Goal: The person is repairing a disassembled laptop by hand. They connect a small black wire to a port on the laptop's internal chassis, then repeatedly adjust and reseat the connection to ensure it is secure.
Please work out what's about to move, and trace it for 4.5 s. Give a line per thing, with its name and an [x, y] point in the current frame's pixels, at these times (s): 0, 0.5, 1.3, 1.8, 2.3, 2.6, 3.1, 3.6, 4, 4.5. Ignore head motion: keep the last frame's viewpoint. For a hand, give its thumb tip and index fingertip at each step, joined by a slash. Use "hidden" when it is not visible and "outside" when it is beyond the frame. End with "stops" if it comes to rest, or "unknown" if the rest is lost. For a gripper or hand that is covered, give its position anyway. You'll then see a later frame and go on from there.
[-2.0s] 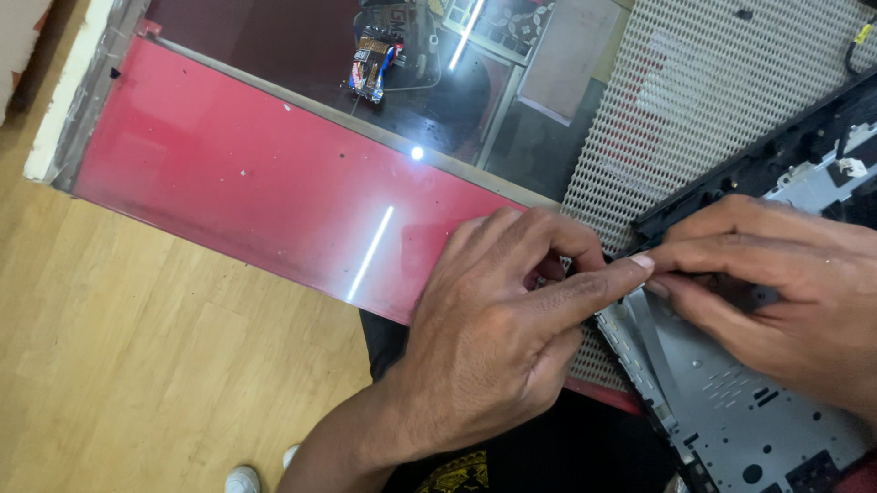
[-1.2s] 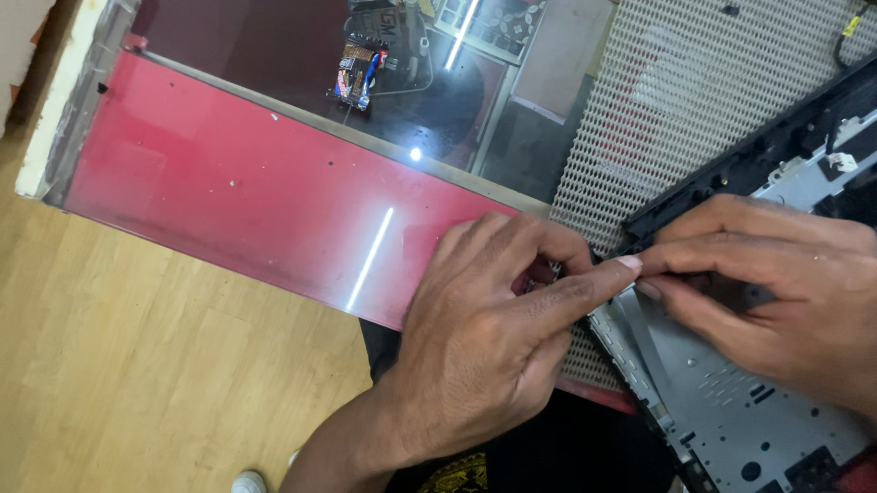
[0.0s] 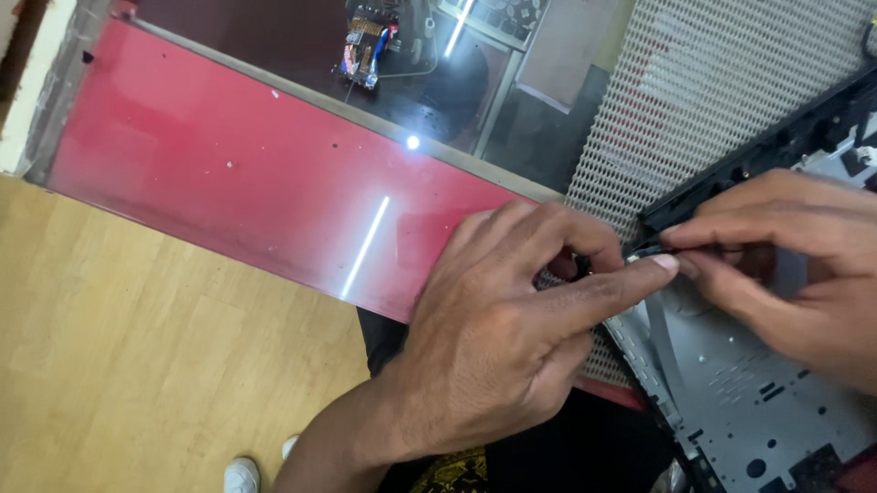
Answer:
small black wire with connector: [650, 249] [647, 251] hidden hidden [657, 252] [650, 262] [642, 266] [650, 264] stops
left hand: [591, 298]/[673, 268] [592, 294]/[666, 271] [590, 287]/[673, 263] [589, 285]/[671, 256] [565, 298]/[650, 257] [572, 291]/[642, 256] [576, 289]/[647, 258] [573, 289]/[647, 258] [572, 289]/[646, 258] [567, 295]/[641, 258]
right hand: [681, 252]/[666, 230] [687, 264]/[659, 234] [664, 255]/[649, 244] [652, 254]/[645, 241] [691, 252]/[683, 231] [691, 273]/[675, 242] [680, 290]/[675, 262] [690, 284]/[690, 245] [690, 284]/[687, 245] [686, 264]/[694, 242]

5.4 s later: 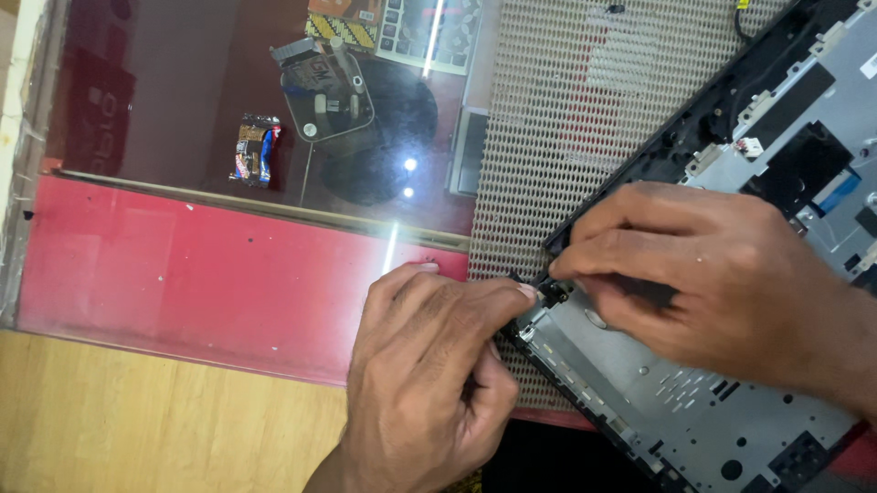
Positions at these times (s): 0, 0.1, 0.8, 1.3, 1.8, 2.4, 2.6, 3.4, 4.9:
small black wire with connector: [551, 285] [550, 284] [551, 284] [570, 241] [555, 270] [545, 278] [545, 280] [547, 299] [554, 297]
left hand: [473, 337]/[527, 300] [473, 338]/[527, 298] [457, 346]/[516, 311] [470, 321]/[506, 305] [464, 318]/[506, 313] [458, 325]/[505, 323] [454, 324]/[505, 323] [455, 329]/[507, 327] [456, 350]/[516, 320]
right hand: [578, 272]/[554, 266] [589, 285]/[563, 266] [581, 284]/[566, 256] [605, 249]/[596, 222] [591, 283]/[576, 251] [576, 286]/[577, 247] [576, 288]/[575, 253] [589, 292]/[584, 281] [584, 313]/[570, 279]

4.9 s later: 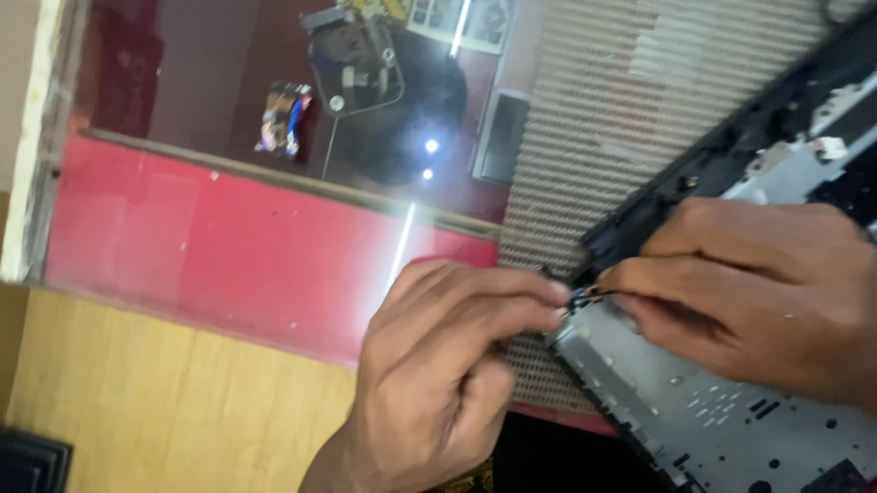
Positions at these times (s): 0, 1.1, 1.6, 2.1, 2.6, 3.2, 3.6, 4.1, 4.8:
small black wire with connector: [585, 294] [576, 287] [580, 283] [578, 285] [572, 280] [582, 276] [583, 278] [580, 280] [597, 279]
left hand: [482, 345]/[550, 319] [481, 353]/[549, 300] [486, 355]/[553, 297] [482, 350]/[549, 295] [487, 342]/[549, 288] [486, 336]/[556, 292] [491, 333]/[556, 292] [500, 330]/[552, 292] [542, 328]/[570, 304]
right hand: [617, 314]/[605, 277] [590, 304]/[595, 273] [592, 301]/[595, 271] [590, 304]/[592, 281] [596, 306]/[590, 271] [608, 280]/[605, 253] [616, 289]/[605, 256] [612, 293]/[599, 264] [652, 276]/[641, 256]

